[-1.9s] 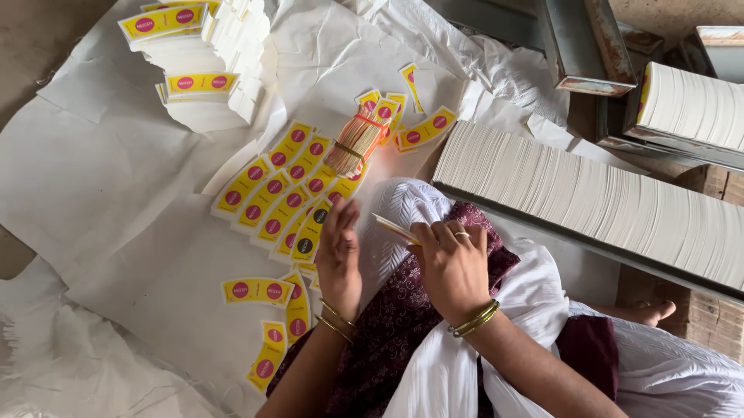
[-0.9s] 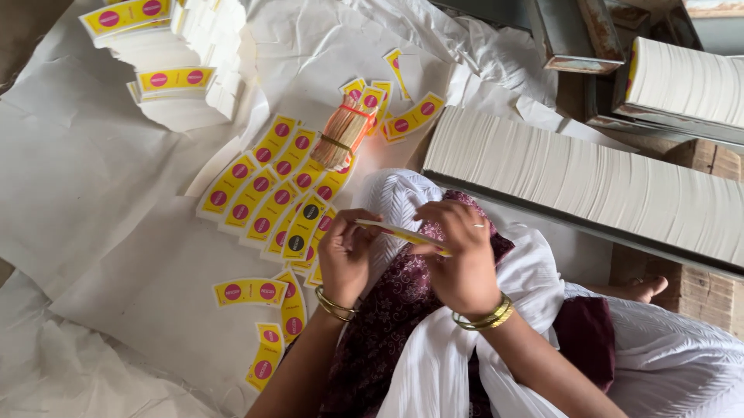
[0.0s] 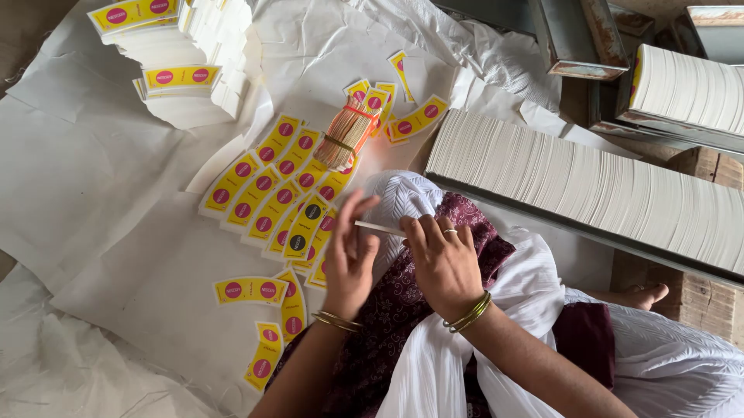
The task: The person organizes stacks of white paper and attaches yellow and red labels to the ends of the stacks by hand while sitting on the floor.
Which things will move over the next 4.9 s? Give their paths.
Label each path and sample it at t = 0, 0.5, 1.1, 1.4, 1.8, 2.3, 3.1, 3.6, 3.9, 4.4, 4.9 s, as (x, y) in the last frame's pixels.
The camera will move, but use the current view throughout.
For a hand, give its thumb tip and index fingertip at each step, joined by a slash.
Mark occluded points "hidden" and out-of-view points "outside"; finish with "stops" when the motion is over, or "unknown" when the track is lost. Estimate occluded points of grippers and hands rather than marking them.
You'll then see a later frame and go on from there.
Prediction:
small stack of yellow and red labels: (389, 230) (478, 237) outside outside outside outside outside outside outside (736, 231) outside
left hand: (364, 228)/(353, 191) (458, 230)/(477, 224) (725, 233)/(739, 194) outside outside outside outside outside outside outside outside
right hand: (412, 240)/(407, 222) (504, 250)/(507, 235) outside outside outside outside outside outside outside outside outside

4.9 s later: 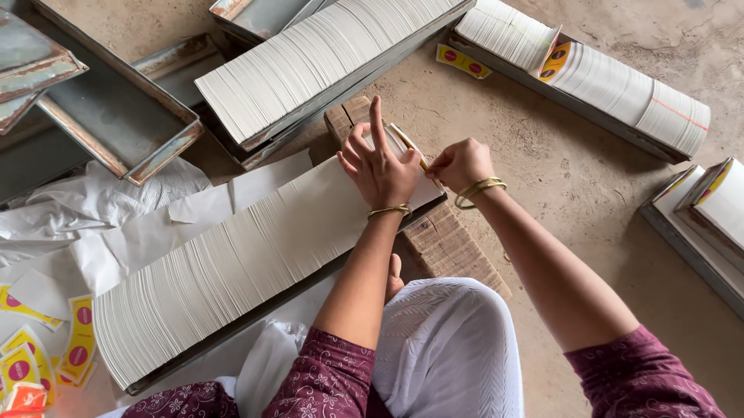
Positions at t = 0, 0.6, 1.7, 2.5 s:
small stack of yellow and red labels: (416, 157) (417, 159) (424, 171) hidden
left hand: (405, 153)/(372, 99) (412, 154)/(364, 99) (418, 142)/(367, 105) (370, 201)/(372, 178)
right hand: (428, 171)/(435, 171) (423, 160)/(425, 154) (399, 132)/(405, 133) (421, 151)/(440, 157)

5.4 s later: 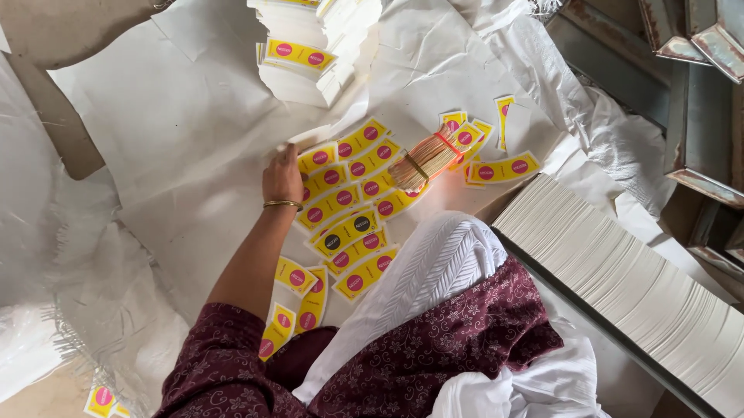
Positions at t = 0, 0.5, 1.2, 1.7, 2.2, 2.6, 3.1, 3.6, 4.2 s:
small stack of yellow and red labels: (298, 55) (298, 64) (411, 236) (448, 338) (448, 331) (487, 281) (456, 255) (609, 314) outside
left hand: (299, 168)/(296, 152) (323, 95)/(315, 61) (384, 272)/(396, 251) (418, 322)/(443, 291) (413, 341)/(432, 325) (452, 264)/(464, 262) (413, 241)/(420, 192) (555, 283)/(596, 289) outside

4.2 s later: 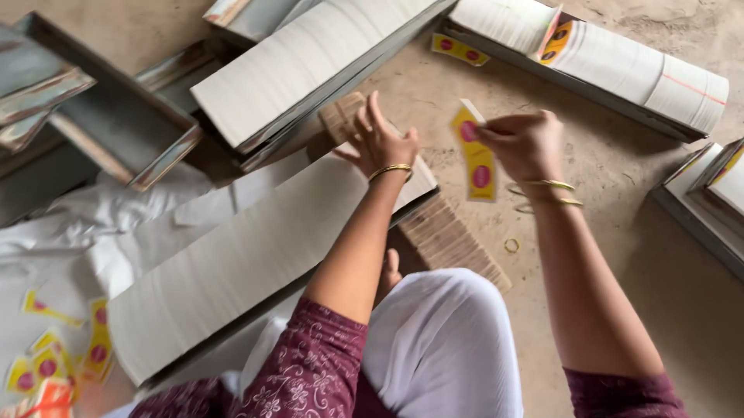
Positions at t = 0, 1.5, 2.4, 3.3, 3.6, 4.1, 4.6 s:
small stack of yellow and red labels: (475, 151) (409, 136) (417, 149) (412, 147) (419, 150) stops
left hand: (408, 143)/(368, 94) (403, 130)/(355, 83) (414, 120)/(360, 84) (406, 124)/(354, 91) (405, 120)/(352, 90) (411, 121)/(356, 92) (402, 139)/(356, 92)
right hand: (472, 129)/(480, 126) (431, 158)/(426, 159) (399, 121)/(405, 120) (406, 129)/(408, 132) (400, 120)/(403, 117) (406, 131)/(410, 128) (416, 138)/(424, 138)

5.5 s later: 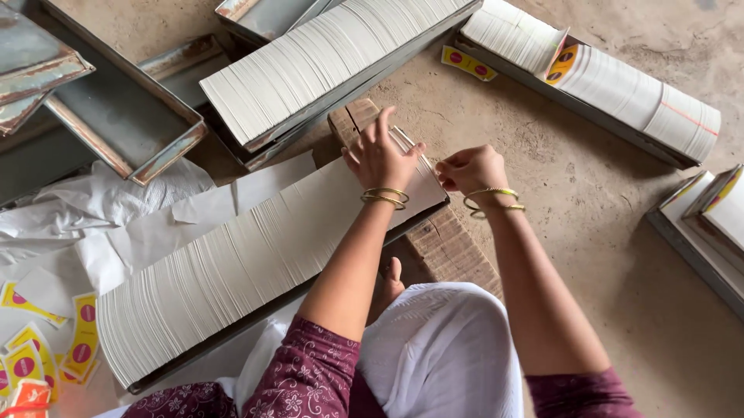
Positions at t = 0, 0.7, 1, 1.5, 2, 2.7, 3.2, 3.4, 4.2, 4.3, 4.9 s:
small stack of yellow and red labels: hidden hidden outside outside outside outside outside outside (505, 399) (511, 381) (496, 179)
left hand: (423, 148)/(390, 108) (209, 325)/(194, 293) outside outside outside outside outside outside (485, 389)/(491, 372) (490, 377)/(493, 359) (434, 156)/(396, 104)
right hand: (436, 168)/(439, 171) (434, 175)/(429, 164) (423, 161)/(426, 170) outside outside outside outside outside (518, 411)/(513, 386) (511, 396)/(514, 373) (503, 166)/(504, 157)

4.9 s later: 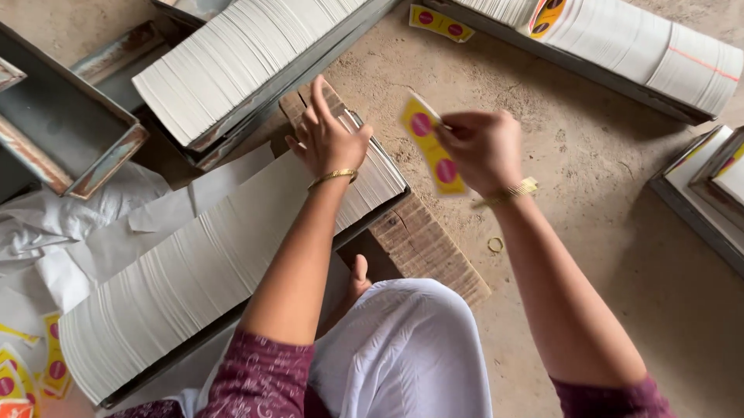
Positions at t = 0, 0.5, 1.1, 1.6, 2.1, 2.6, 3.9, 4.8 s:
small stack of yellow and red labels: (432, 144) (385, 127) (379, 126) (382, 125) (385, 126) (379, 128) (379, 131) (389, 138)
left hand: (372, 125)/(318, 71) (380, 106)/(305, 63) (373, 108)/(307, 64) (367, 116)/(304, 64) (368, 117)/(302, 66) (370, 113)/(302, 68) (359, 119)/(300, 69) (371, 115)/(308, 70)
right hand: (438, 128)/(438, 118) (371, 105)/(373, 101) (365, 111)/(368, 111) (398, 141)/(402, 140) (400, 150)/(403, 145) (403, 161)/(397, 159) (385, 130)/(392, 130) (367, 109)/(372, 104)

